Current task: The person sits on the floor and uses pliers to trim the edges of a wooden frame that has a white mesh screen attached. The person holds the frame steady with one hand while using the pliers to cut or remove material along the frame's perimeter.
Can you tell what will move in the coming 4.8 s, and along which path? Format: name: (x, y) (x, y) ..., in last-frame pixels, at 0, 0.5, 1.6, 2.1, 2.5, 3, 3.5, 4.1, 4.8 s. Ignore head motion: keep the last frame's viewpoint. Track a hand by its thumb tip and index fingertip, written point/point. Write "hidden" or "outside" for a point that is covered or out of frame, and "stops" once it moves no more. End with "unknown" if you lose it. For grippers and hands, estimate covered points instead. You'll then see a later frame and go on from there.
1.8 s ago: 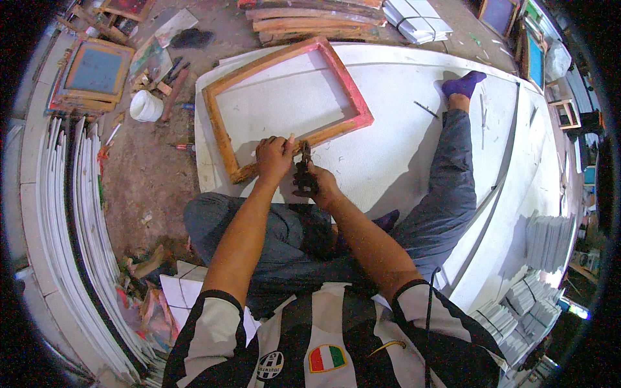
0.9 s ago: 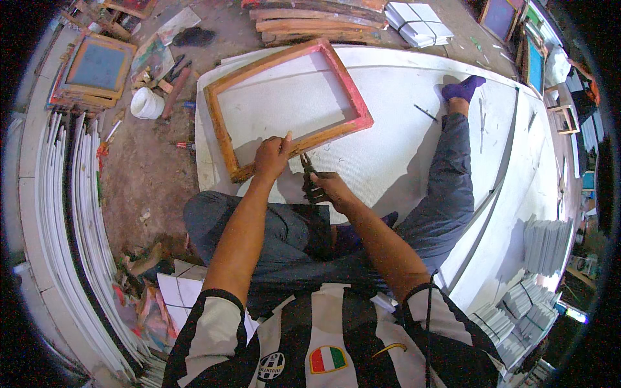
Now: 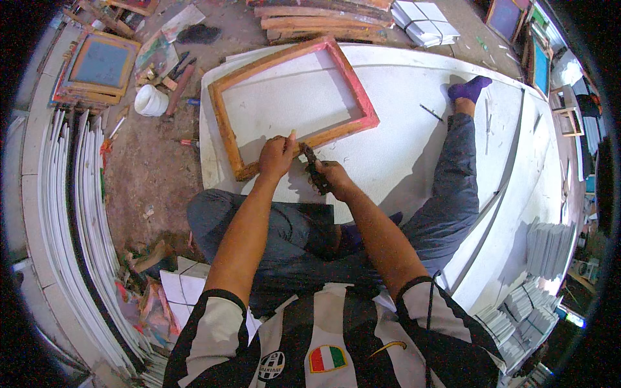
dark metal pliers: (313, 167) (319, 166) (310, 159) (301, 153) (309, 159) (315, 170) (306, 164) (304, 158) (312, 170)
left hand: (295, 135)/(286, 148) (295, 135)/(285, 147) (294, 137)/(286, 146) (291, 156)/(290, 145) (294, 156)/(291, 146) (294, 156)/(291, 145) (293, 156)/(291, 143) (289, 157)/(287, 147) (296, 158)/(293, 147)
right hand: (314, 160)/(309, 170) (321, 163)/(315, 169) (309, 153)/(304, 164) (304, 158)/(312, 162) (304, 157)/(307, 165) (319, 165)/(310, 169) (309, 155)/(300, 168) (302, 153)/(301, 166) (315, 165)/(308, 172)

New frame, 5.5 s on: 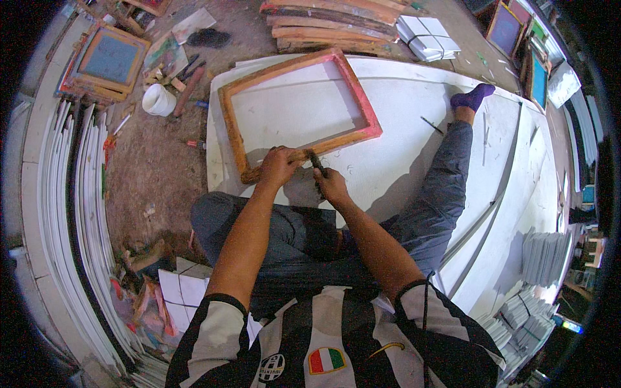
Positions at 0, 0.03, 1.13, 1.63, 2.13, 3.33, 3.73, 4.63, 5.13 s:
dark metal pliers: (319, 169) (322, 169) (335, 172) (334, 172) (314, 175) (312, 163) (326, 166) (301, 176) (313, 170)
left hand: (300, 163)/(296, 154) (301, 162)/(297, 153) (304, 149)/(300, 146) (306, 149)/(302, 147) (303, 148)/(296, 149) (294, 166)/(288, 158) stops
right hand: (314, 170)/(318, 179) (317, 169)/(320, 178) (335, 167)/(328, 175) (333, 169)/(326, 176) (320, 170)/(313, 179) (310, 159)/(312, 171) (322, 168)/(320, 172) (303, 170)/(289, 178) (310, 176)/(319, 180)

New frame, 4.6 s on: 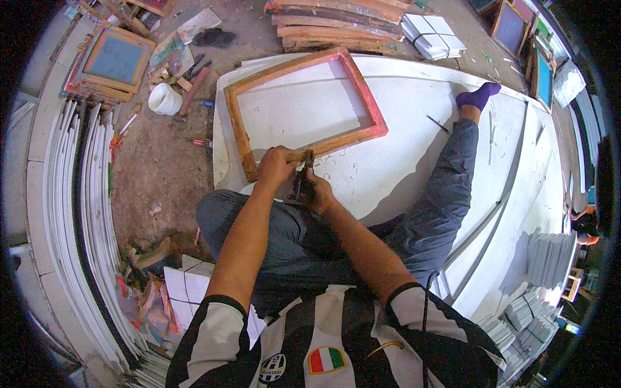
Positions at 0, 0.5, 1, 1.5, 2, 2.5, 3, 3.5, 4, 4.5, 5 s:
dark metal pliers: (307, 175) (319, 168) (307, 176) (311, 172) (311, 176) (307, 167) (317, 166) (334, 168) (333, 170) (335, 165) (339, 173)
left hand: (297, 165)/(294, 155) (299, 165)/(297, 156) (294, 166)/(295, 153) (297, 163)/(296, 156) (295, 164)/(295, 154) (293, 165)/(291, 154) (295, 166)/(293, 152) (315, 174)/(319, 151) (315, 172)/(317, 147) (286, 168)/(283, 162) (281, 168)/(283, 157)
right hand: (309, 168)/(295, 176) (316, 174)/(325, 178) (309, 173)/(306, 180) (309, 168)/(308, 178) (310, 172)/(310, 177) (313, 157)/(302, 170) (313, 166)/(316, 169) (337, 161)/(329, 169) (337, 166)/(329, 172) (337, 152)/(330, 165) (341, 164)/(337, 173)

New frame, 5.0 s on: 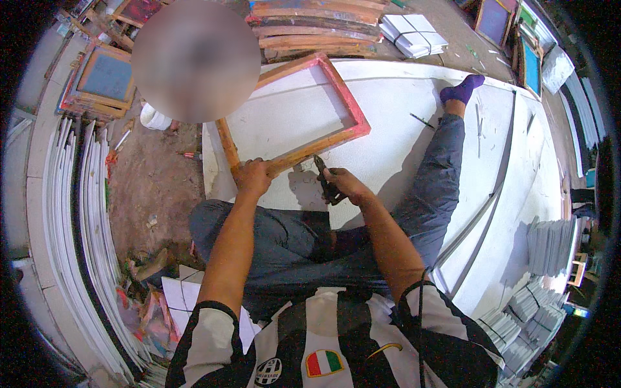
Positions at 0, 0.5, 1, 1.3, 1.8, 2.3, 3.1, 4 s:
dark metal pliers: (325, 178) (325, 174) (329, 169) (321, 178) (311, 175) stops
left hand: (269, 176)/(270, 166) (277, 171)/(272, 165) (281, 172)/(278, 162) (295, 167)/(288, 158) (286, 175)/(282, 164) stops
right hand: (326, 168)/(323, 178) (322, 168)/(328, 178) (328, 162)/(330, 173) (325, 173)/(322, 181) (314, 169)/(310, 177) (314, 166)/(308, 176) (306, 178)/(312, 179) (310, 169)/(308, 177)

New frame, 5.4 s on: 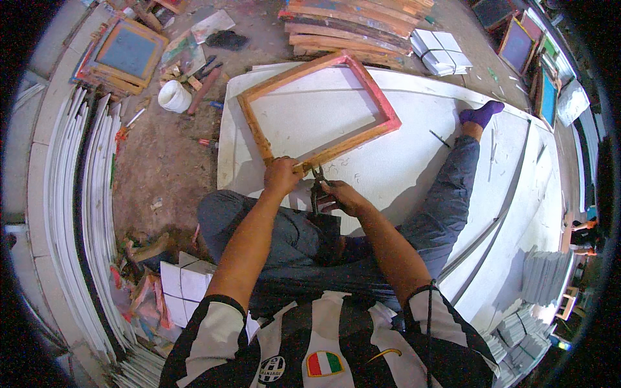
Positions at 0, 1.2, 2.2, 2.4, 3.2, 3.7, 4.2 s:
right hand: (321, 182)/(316, 190) (322, 179)/(315, 186) (316, 181)/(322, 186) (322, 191)/(320, 197) (307, 185)/(314, 190) (311, 194)/(316, 193) (317, 173)/(307, 186)

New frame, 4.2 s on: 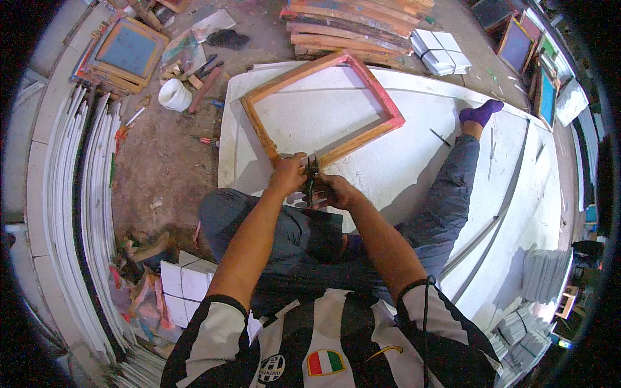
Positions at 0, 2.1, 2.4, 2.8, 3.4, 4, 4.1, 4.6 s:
wooden frame with red-stained side: (321, 114) (299, 119) stops
dark metal pliers: (312, 178) (340, 170) (324, 188) (323, 186) (321, 181) (321, 187) (322, 184) (317, 177)
left hand: (306, 172)/(305, 157) (286, 171)/(277, 171) (288, 168)/(274, 167) (288, 171)/(274, 170) (287, 171)/(271, 167) stops
right hand: (319, 171)/(309, 184) (344, 165)/(338, 173) (327, 184)/(324, 191) (328, 182)/(325, 188) (321, 185)/(329, 189) (323, 183)/(320, 189) (323, 180)/(320, 188) (318, 183)/(327, 182)

